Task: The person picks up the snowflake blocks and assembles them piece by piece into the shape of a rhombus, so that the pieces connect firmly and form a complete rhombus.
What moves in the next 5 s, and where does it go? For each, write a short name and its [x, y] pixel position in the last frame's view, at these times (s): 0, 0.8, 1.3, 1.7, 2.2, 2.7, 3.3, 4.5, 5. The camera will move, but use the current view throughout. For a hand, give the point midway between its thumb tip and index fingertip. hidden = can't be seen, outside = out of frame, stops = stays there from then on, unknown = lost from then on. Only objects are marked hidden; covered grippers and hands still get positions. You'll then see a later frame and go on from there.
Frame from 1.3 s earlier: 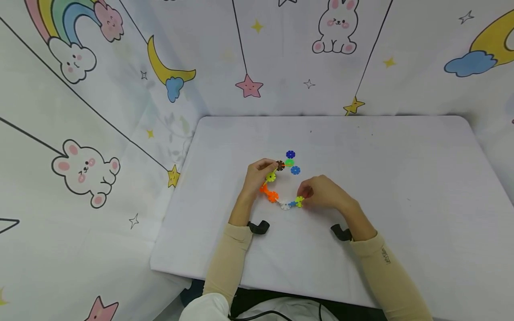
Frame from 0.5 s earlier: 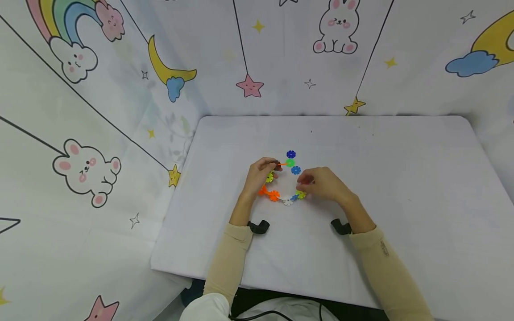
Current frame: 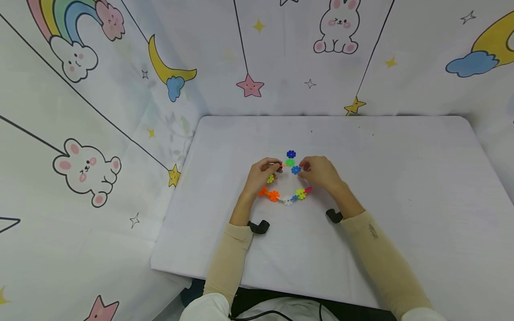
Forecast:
left hand: [282, 164] [284, 166] [284, 166] [283, 166] [282, 166] [282, 166] [284, 166] [291, 170] [291, 172]

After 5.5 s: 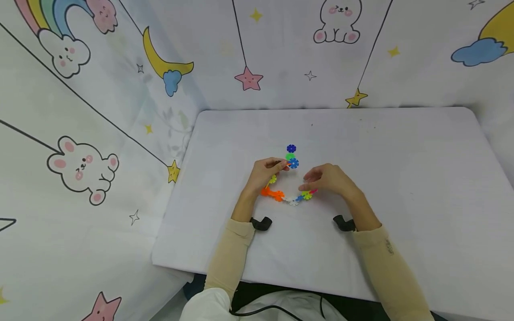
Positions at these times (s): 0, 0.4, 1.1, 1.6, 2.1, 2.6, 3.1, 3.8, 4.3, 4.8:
green snowflake block: [290, 156] [290, 156] [290, 156] [290, 156] [290, 156] [290, 157] [294, 159] [301, 162] [304, 166] [304, 166]
right hand: [304, 183] [308, 192] [306, 174] [302, 159] [293, 155] [293, 156] [298, 160] [306, 164] [308, 169] [309, 169]

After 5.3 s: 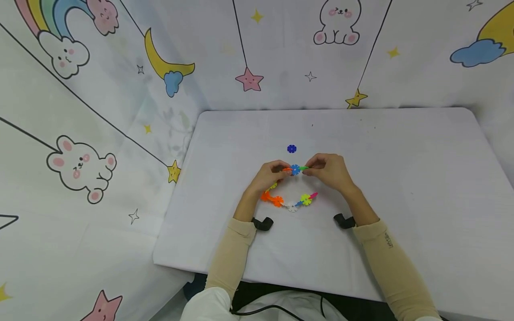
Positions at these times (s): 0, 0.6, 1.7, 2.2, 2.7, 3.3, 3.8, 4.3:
right hand: [308, 171] [305, 171] [308, 165] [303, 151] [298, 146] [295, 148] stops

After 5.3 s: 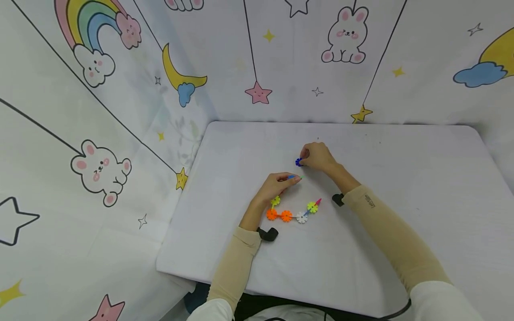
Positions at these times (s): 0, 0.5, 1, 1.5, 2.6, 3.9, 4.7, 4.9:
dark blue snowflake block: [299, 161] [302, 161] [304, 165] [307, 172] [306, 179] stops
right hand: [303, 161] [305, 160] [308, 162] [311, 169] [311, 177] stops

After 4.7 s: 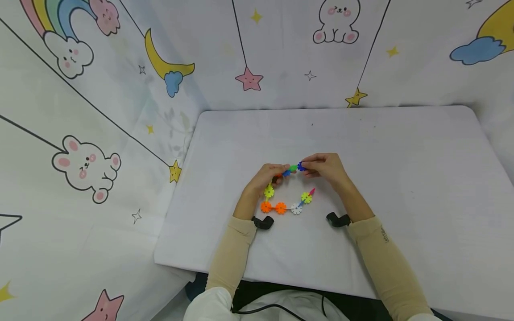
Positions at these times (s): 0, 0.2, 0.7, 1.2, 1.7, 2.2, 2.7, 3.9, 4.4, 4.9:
multicolored snowflake block chain: [285, 193] [285, 194] [285, 194] [284, 197] [286, 195] [285, 193] [286, 193] [285, 182] [289, 181] [292, 183]
light blue snowflake block: [287, 173] [286, 173] [287, 174] [287, 177] [286, 175] [285, 172] [284, 172] [279, 164] [283, 166] [283, 169]
green snowflake block: [293, 169] [293, 168] [293, 169] [294, 173] [292, 170] [290, 167] [290, 167] [282, 157] [287, 159] [286, 163]
dark blue snowflake block: [301, 166] [301, 166] [299, 167] [297, 171] [298, 165] [296, 164] [296, 163] [286, 150] [291, 152] [290, 155]
left hand: [292, 171] [291, 170] [292, 173] [292, 175] [294, 170] [291, 166] [291, 166] [283, 155] [288, 156] [287, 157]
right hand: [305, 163] [304, 163] [303, 164] [300, 167] [304, 163] [313, 195] [316, 194] [309, 172] [306, 165] [304, 164]

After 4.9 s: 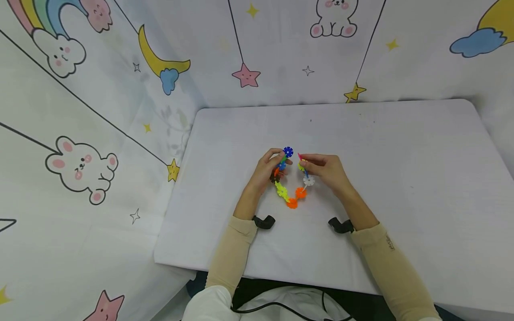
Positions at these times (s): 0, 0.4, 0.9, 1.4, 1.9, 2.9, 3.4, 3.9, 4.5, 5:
multicolored snowflake block chain: [292, 180] [291, 183] [291, 184] [291, 185] [293, 188] [296, 193] [296, 191] [299, 178] [306, 167] [306, 169]
light blue snowflake block: [282, 166] [280, 170] [281, 170] [281, 171] [282, 174] [282, 179] [283, 176] [289, 165] [295, 152] [294, 155]
green snowflake block: [284, 160] [283, 163] [284, 163] [284, 164] [286, 167] [286, 171] [287, 169] [293, 158] [300, 147] [298, 150]
dark blue snowflake block: [288, 152] [287, 155] [288, 155] [289, 157] [290, 161] [291, 165] [292, 163] [297, 151] [305, 142] [304, 146]
left hand: [286, 154] [287, 156] [287, 156] [288, 157] [289, 160] [291, 165] [291, 162] [294, 153] [289, 151] [289, 153]
right hand: [303, 160] [299, 162] [299, 163] [299, 165] [299, 168] [299, 171] [300, 168] [307, 158] [314, 148] [313, 150]

